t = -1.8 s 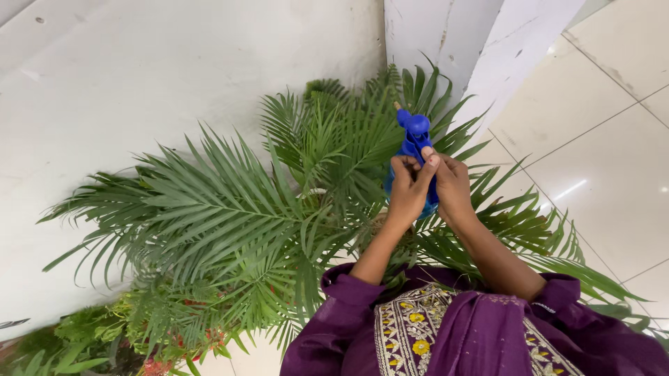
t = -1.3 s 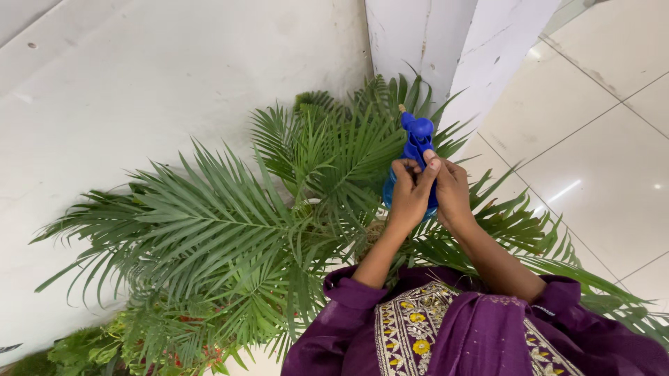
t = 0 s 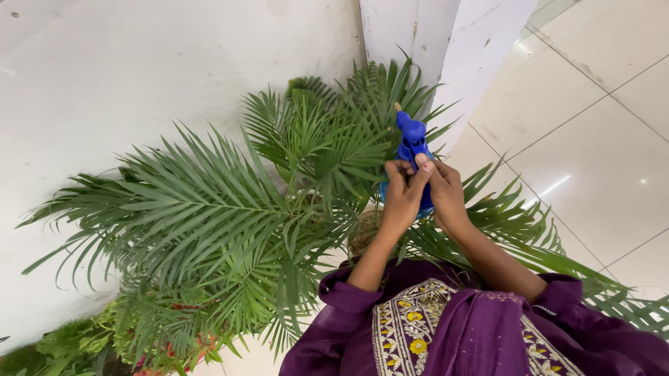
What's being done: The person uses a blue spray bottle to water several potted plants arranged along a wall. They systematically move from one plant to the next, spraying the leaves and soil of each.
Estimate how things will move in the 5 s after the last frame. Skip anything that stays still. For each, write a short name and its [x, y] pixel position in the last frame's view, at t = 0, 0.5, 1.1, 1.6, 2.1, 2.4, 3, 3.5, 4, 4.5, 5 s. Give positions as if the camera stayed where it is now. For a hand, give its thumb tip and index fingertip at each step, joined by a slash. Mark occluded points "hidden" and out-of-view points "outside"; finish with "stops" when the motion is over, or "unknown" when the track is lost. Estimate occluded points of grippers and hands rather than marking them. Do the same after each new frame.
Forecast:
blue spray bottle: [412, 158] [398, 161] [378, 176] [384, 170] [388, 184] [395, 184] [391, 176] [395, 177] [389, 177] [388, 172] [384, 172]
left hand: [427, 167]/[411, 168] [417, 172]/[399, 174] [396, 184]/[381, 189] [404, 190]/[385, 191] [393, 172]/[378, 149] [398, 164]/[391, 145] [415, 174]/[399, 142] [403, 184]/[383, 157] [400, 186]/[386, 195] [390, 184]/[388, 192] [394, 183]/[390, 191]
right hand: [424, 159]/[412, 168] [411, 165]/[401, 174] [389, 179]/[381, 190] [398, 179]/[391, 189] [398, 188]/[387, 191] [397, 187]/[389, 196] [404, 187]/[393, 187] [398, 181]/[391, 189] [400, 181]/[388, 187] [386, 188]/[379, 190] [391, 183]/[382, 183]

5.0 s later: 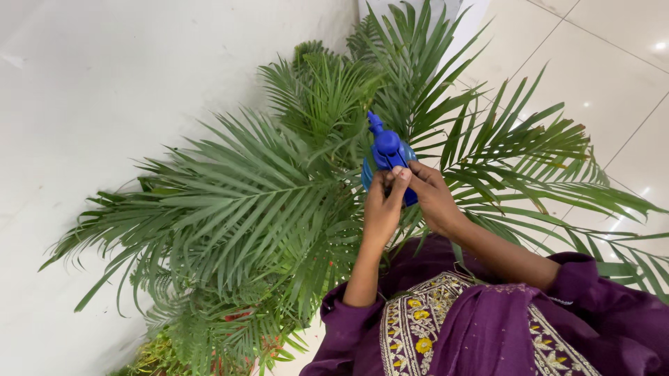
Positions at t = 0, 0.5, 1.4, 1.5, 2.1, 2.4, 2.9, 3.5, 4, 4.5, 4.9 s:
blue spray bottle: [391, 162] [396, 162] [406, 145] [405, 142] [406, 138] [409, 136] [406, 119] [407, 119] [413, 115] [437, 105] [445, 102]
left hand: [404, 172]/[400, 180] [408, 174]/[405, 179] [420, 159]/[418, 159] [421, 158]/[419, 158] [417, 156]/[410, 153] [420, 157]/[413, 154] [421, 140]/[420, 138] [425, 138]/[422, 143] [434, 135]/[424, 143] [457, 125]/[445, 136] [463, 121]/[450, 133]
right hand: [400, 172]/[391, 173] [405, 173]/[397, 176] [418, 147]/[410, 160] [418, 148]/[410, 160] [413, 150]/[405, 159] [417, 146]/[409, 157] [417, 132]/[410, 142] [418, 130]/[410, 143] [426, 125]/[414, 138] [452, 113]/[437, 130] [457, 111]/[442, 127]

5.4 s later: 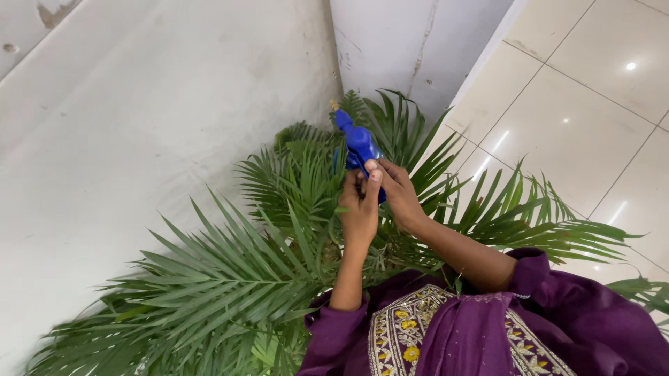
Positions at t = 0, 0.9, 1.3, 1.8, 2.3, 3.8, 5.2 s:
blue spray bottle: [363, 155] [401, 149] [393, 152] [366, 181] [339, 208] [311, 208] [326, 199]
left hand: [376, 174]/[370, 181] [414, 169]/[409, 169] [409, 170]/[404, 175] [358, 162]/[352, 141] [331, 174]/[312, 155] [295, 192]/[277, 174] [311, 184]/[299, 163]
right hand: [371, 164]/[362, 178] [412, 159]/[402, 173] [405, 163]/[397, 173] [365, 182]/[363, 194] [344, 195]/[336, 204] [315, 202]/[313, 214] [332, 197]/[323, 194]

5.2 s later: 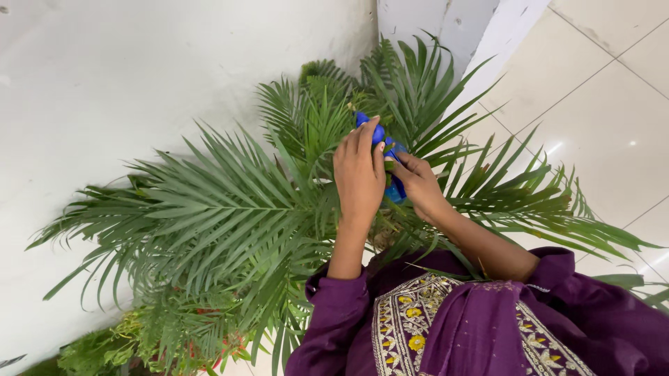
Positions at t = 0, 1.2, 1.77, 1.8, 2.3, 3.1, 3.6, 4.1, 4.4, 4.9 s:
blue spray bottle: [388, 164] [404, 163] [417, 167] [418, 167] [429, 163] [422, 162] [423, 160] [410, 161] [401, 166] [386, 178]
left hand: [381, 144]/[373, 119] [408, 139]/[402, 114] [444, 128]/[428, 97] [442, 135]/[427, 104] [452, 98]/[446, 77] [421, 146]/[424, 111] [425, 146]/[427, 111] [401, 154]/[407, 115] [398, 154]/[394, 121] [376, 165]/[366, 136]
right hand: [392, 163]/[380, 159] [407, 157]/[396, 165] [427, 154]/[410, 157] [429, 155]/[411, 157] [430, 156]/[416, 163] [427, 155]/[415, 163] [429, 153]/[416, 164] [417, 155]/[404, 163] [404, 163]/[391, 167] [385, 177]/[375, 179]

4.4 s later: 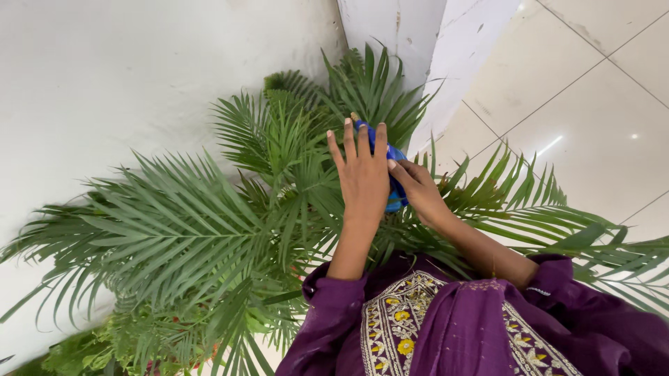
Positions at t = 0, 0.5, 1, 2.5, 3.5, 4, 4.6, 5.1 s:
blue spray bottle: [389, 167] [374, 180] [380, 183] [389, 228] [392, 237] [401, 233] [397, 228] [399, 214]
left hand: [385, 155]/[379, 123] [363, 168]/[353, 139] [377, 172]/[374, 147] [375, 202]/[367, 177] [386, 221]/[376, 201] [397, 214]/[390, 193] [391, 213]/[385, 193] [403, 211]/[392, 188]
right hand: [392, 164]/[380, 169] [374, 179]/[364, 181] [385, 178]/[375, 178] [386, 215]/[376, 222] [392, 226]/[381, 230] [406, 220]/[393, 228] [398, 221]/[387, 227] [404, 215]/[392, 216]

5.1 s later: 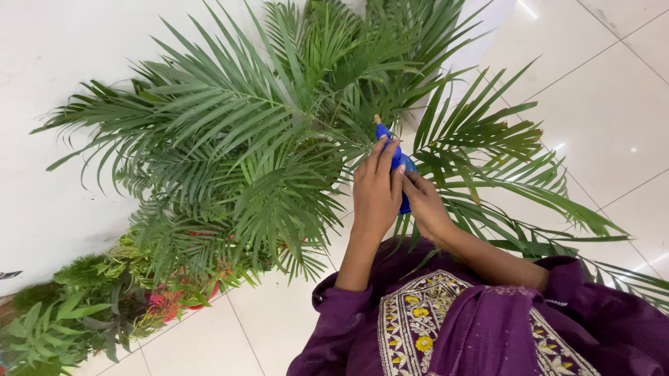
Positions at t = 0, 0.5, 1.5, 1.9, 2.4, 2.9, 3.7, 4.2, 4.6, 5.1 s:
blue spray bottle: [397, 171] [398, 180] [400, 183] [398, 178] [400, 184] [403, 185] [410, 178] [440, 157] [435, 161] [430, 160]
left hand: [401, 166]/[394, 141] [399, 166]/[400, 147] [398, 164]/[401, 145] [396, 164]/[401, 144] [398, 167]/[404, 148] [401, 172]/[408, 151] [399, 117]/[405, 96] [439, 157]/[439, 127] [437, 158]/[440, 127] [433, 165]/[438, 133]
right hand: [402, 175]/[390, 176] [404, 181]/[393, 181] [402, 180]/[395, 179] [401, 178]/[394, 176] [404, 183]/[395, 182] [407, 182]/[399, 184] [421, 176]/[411, 187] [441, 162]/[432, 166] [440, 162]/[430, 170] [437, 163]/[424, 169]

